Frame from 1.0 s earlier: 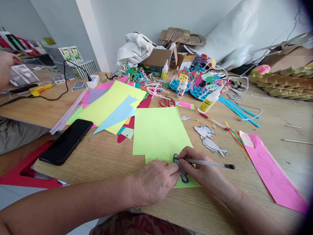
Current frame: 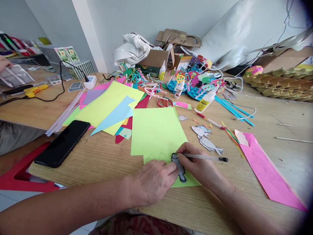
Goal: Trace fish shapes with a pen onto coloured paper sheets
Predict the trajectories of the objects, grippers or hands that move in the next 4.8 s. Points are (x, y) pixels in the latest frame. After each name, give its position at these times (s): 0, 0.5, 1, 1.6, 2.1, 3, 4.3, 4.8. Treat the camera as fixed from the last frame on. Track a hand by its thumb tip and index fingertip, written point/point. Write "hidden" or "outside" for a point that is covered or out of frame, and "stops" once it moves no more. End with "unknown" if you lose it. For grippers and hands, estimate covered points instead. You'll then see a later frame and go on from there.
grey pen with black ends: (202, 157) (202, 157) (202, 156) (199, 156) (202, 157) (202, 156) (208, 164) (208, 164)
left hand: (168, 179)/(176, 176) (168, 180)/(176, 177) (168, 178)/(176, 177) (167, 177)/(176, 174) (168, 176)/(175, 174) (168, 175)/(176, 173) (167, 175)/(175, 174) (169, 174)/(180, 171)
right hand: (179, 155)/(179, 157) (179, 155)/(179, 157) (180, 155)/(181, 158) (180, 155)/(181, 157) (181, 155)/(180, 157) (182, 154)/(182, 157) (187, 161)/(187, 164) (188, 162)/(188, 164)

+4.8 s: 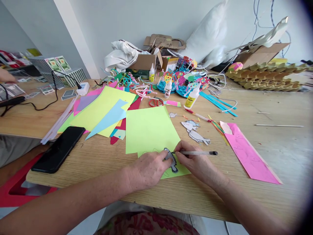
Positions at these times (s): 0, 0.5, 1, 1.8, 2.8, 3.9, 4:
grey pen with black ends: (195, 153) (197, 155) (200, 159) (203, 164) (204, 169) stops
right hand: (178, 154)/(177, 156) (178, 154)/(179, 157) (180, 157)/(182, 161) (182, 160)/(182, 164) (185, 164)/(184, 169) stops

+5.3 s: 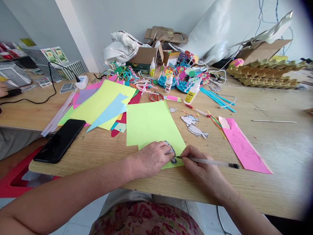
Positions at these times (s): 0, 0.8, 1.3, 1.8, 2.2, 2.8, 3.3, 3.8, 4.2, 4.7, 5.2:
grey pen with black ends: (207, 162) (204, 164) (205, 165) (207, 168) (207, 169) (206, 169) (205, 169) (202, 166) (201, 166) (201, 162) (200, 163)
left hand: (167, 160)/(172, 158) (168, 160)/(173, 158) (165, 161)/(171, 162) (164, 160)/(171, 162) (164, 161)/(171, 162) (164, 159)/(173, 162) (163, 155)/(174, 160) (162, 155)/(174, 159) (162, 153)/(171, 158) stops
right hand: (184, 157)/(184, 161) (182, 158)/(182, 162) (184, 160)/(183, 164) (187, 163)/(185, 167) (186, 163)/(185, 168) (184, 164)/(183, 169) (180, 164)/(182, 169) (177, 161)/(178, 166) (177, 160)/(179, 166) (177, 159)/(177, 163) (177, 160)/(176, 164)

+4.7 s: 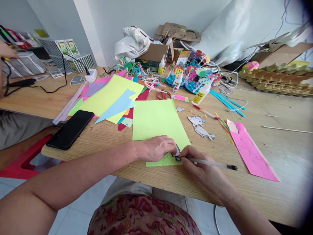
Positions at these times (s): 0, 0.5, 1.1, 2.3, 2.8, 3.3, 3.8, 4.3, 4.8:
grey pen with black ends: (207, 163) (206, 163) (205, 163) (202, 162) (199, 158) (198, 157) (234, 179) (231, 188) (233, 186)
blue-grey fish template with dark outline: (177, 150) (177, 151) (176, 150) (174, 151) (173, 151) (172, 151) (175, 151) (175, 151) (184, 126)
left hand: (167, 149)/(175, 157) (169, 149)/(176, 157) (168, 149)/(175, 157) (166, 147)/(175, 155) (166, 147)/(174, 152) (165, 147)/(174, 151) (169, 146)/(177, 151) (171, 149)/(177, 147) (178, 126)/(181, 123)
right hand: (183, 157)/(182, 162) (182, 158)/(180, 161) (182, 158)/(180, 162) (180, 157)/(179, 161) (178, 154)/(178, 157) (176, 152)/(177, 156) (201, 158)/(199, 160) (206, 170)/(204, 170) (210, 170)/(204, 168)

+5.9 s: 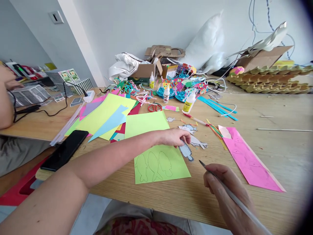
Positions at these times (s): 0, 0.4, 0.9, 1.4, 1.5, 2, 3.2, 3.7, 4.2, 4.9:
grey pen with black ends: (233, 196) (224, 188) (188, 175) (187, 176) (187, 175) (188, 176) (200, 210) hidden hidden (192, 159)
left hand: (181, 145)/(189, 146) (165, 139)/(171, 146) (146, 158)/(153, 166) (146, 157)/(152, 165) (145, 157)/(152, 165) (146, 157)/(152, 165) (143, 154)/(151, 161) (138, 149)/(144, 154) (128, 147)/(130, 136) (151, 163)/(157, 162)
right hand: (209, 173)/(206, 171) (191, 170)/(190, 173) (168, 167)/(168, 170) (167, 167)/(168, 171) (168, 168)/(167, 171) (167, 168)/(167, 172) (192, 211)/(194, 226) unknown

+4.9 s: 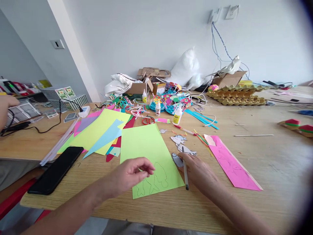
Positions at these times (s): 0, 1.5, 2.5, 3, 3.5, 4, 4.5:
grey pen with black ends: (185, 168) (202, 148) (208, 152) (196, 187) (189, 189) (189, 192) (187, 192)
round white fish template: (177, 140) (178, 139) (181, 148) (174, 167) (171, 168) stops
left hand: (148, 173)/(153, 172) (174, 141)/(177, 137) (176, 145)/(181, 144) (178, 165)/(177, 161) (156, 155)/(165, 161) (156, 159)/(168, 166) (154, 160)/(168, 168)
right hand: (184, 164)/(177, 158) (191, 143)/(191, 143) (194, 147)/(191, 143) (188, 178)/(178, 175) (186, 180)/(177, 183) (184, 182)/(178, 186) (184, 182)/(177, 186)

